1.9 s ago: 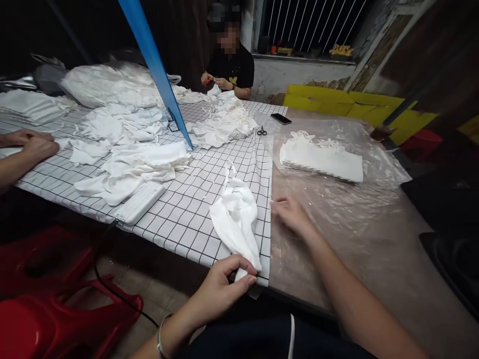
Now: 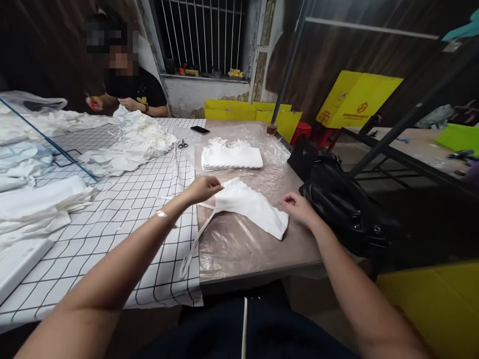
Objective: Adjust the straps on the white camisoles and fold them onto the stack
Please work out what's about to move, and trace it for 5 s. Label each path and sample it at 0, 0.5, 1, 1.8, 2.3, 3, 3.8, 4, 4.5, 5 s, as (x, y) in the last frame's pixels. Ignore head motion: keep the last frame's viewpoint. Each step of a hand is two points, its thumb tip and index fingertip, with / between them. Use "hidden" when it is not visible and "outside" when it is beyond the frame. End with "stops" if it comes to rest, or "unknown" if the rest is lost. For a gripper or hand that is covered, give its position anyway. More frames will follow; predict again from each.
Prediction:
white camisole: (251, 205) (249, 201) (242, 203) (228, 223) (223, 225) (231, 158) (213, 173) (224, 176) (224, 165) (240, 197)
left hand: (224, 188)/(221, 191) (230, 209)/(230, 211) (228, 180)/(231, 182) (225, 229)/(220, 226) (224, 229)/(220, 223) (174, 122)/(166, 117) (226, 117)/(231, 116) (215, 109)/(221, 107) (183, 104)/(181, 96) (202, 178)/(200, 172)
right hand: (278, 203)/(282, 205) (271, 227)/(272, 226) (265, 210)/(265, 207) (251, 220)/(253, 222) (236, 218)/(234, 219) (290, 154)/(290, 165) (240, 138)/(239, 134) (240, 146)/(240, 141) (261, 163)/(265, 157) (253, 180)/(262, 177)

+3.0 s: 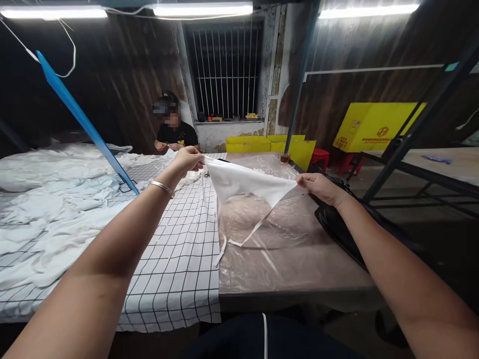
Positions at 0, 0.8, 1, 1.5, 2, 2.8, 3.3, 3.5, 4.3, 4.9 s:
white camisole: (245, 183) (232, 195) (240, 198) (240, 189) (254, 218) (253, 220) (250, 224) (249, 225) (242, 224) (252, 156)
left hand: (206, 159)/(201, 157) (241, 155)/(245, 154) (234, 151)/(238, 149) (213, 149)/(212, 145) (223, 200)/(222, 195) (232, 212)/(225, 214) (229, 222)/(228, 221) (237, 223)/(235, 223) (231, 211)/(230, 211) (218, 143)/(220, 140)
right hand: (292, 180)/(295, 188) (253, 168)/(252, 165) (253, 174)/(253, 170) (271, 187)/(275, 182) (266, 202)/(274, 200) (283, 205)/(285, 200) (269, 215)/(270, 213) (247, 222)/(251, 217) (257, 213)/(256, 213) unknown

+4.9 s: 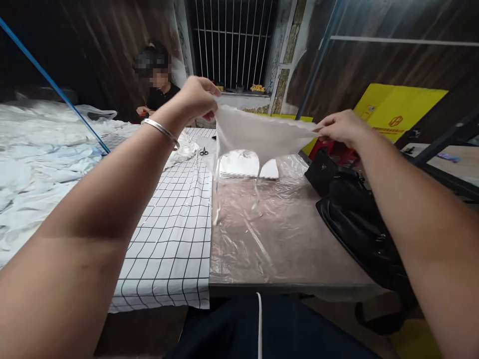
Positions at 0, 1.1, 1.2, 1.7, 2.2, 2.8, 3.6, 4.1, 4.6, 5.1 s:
white camisole: (258, 135) (260, 255) (260, 255) (261, 248) (265, 251) (253, 250) (248, 250) (251, 249) (252, 254) (253, 252)
left hand: (217, 113)/(220, 109) (284, 286)/(274, 281) (280, 289)/(275, 284) (246, 243)/(247, 239) (240, 245)/(242, 229) (215, 238)/(215, 233) (223, 272)/(218, 267) (201, 261)/(208, 258) (228, 242)/(227, 238) (237, 256)/(239, 233)

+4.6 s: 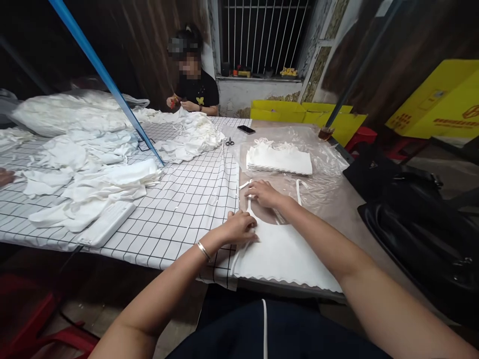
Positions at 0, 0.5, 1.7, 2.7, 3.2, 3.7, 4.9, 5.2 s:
white camisole: (281, 251) (283, 250) (295, 246) (281, 247) stops
left hand: (257, 236)/(256, 231) (267, 251)/(268, 228) (261, 209)/(270, 205) (257, 230)/(251, 227) (261, 229)/(257, 231) (264, 231)/(260, 235) (257, 241)/(261, 233) (257, 256)/(258, 238)
right hand: (252, 197)/(246, 199) (252, 181)/(259, 182) (263, 240)/(256, 238) (273, 203)/(277, 203) (266, 210)/(270, 213) (261, 219)/(265, 222) (263, 219)/(265, 214) (253, 186)/(253, 182)

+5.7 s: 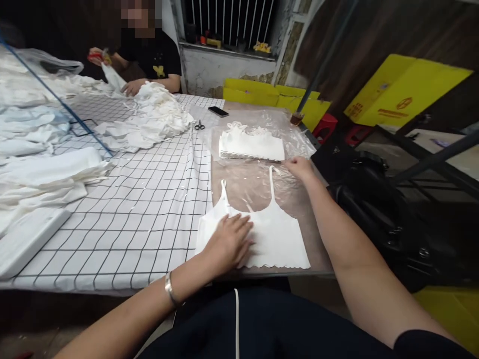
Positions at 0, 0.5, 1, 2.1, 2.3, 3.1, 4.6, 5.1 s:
left hand: (254, 242)/(256, 225) (292, 275)/(303, 255) (289, 199)/(294, 209) (286, 233)/(279, 241) (278, 222)/(277, 229) (282, 207)/(284, 201) (268, 230)/(268, 228) (267, 231)/(266, 230)
right hand: (279, 163)/(285, 168) (267, 155)/(275, 155) (293, 234)/(285, 233) (279, 230)/(285, 227) (284, 234)/(286, 227) (281, 231)/(282, 225) (278, 218)/(277, 218) (278, 220)/(278, 220)

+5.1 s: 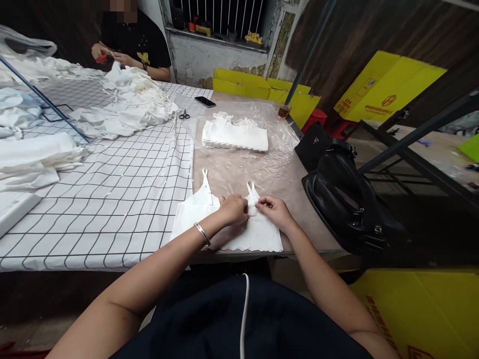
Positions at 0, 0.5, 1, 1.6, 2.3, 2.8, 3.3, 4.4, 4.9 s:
white camisole: (231, 226) (229, 227) (229, 228) (229, 228) (231, 223) (230, 229) (241, 84) (232, 135) (242, 140)
left hand: (245, 216)/(245, 216) (251, 214)/(246, 214) (252, 212)/(247, 214) (249, 213)/(247, 217) (179, 227)/(173, 236) (177, 204)/(176, 199) (194, 62)/(197, 66) (223, 129)/(221, 125) (132, 124)/(125, 123)
right hand: (255, 205)/(256, 206) (257, 205)/(258, 207) (256, 209)/(257, 209) (248, 206)/(250, 208) (276, 227)/(283, 234) (295, 208)/(302, 205) (294, 81)/(313, 72) (245, 136)/(249, 130) unknown

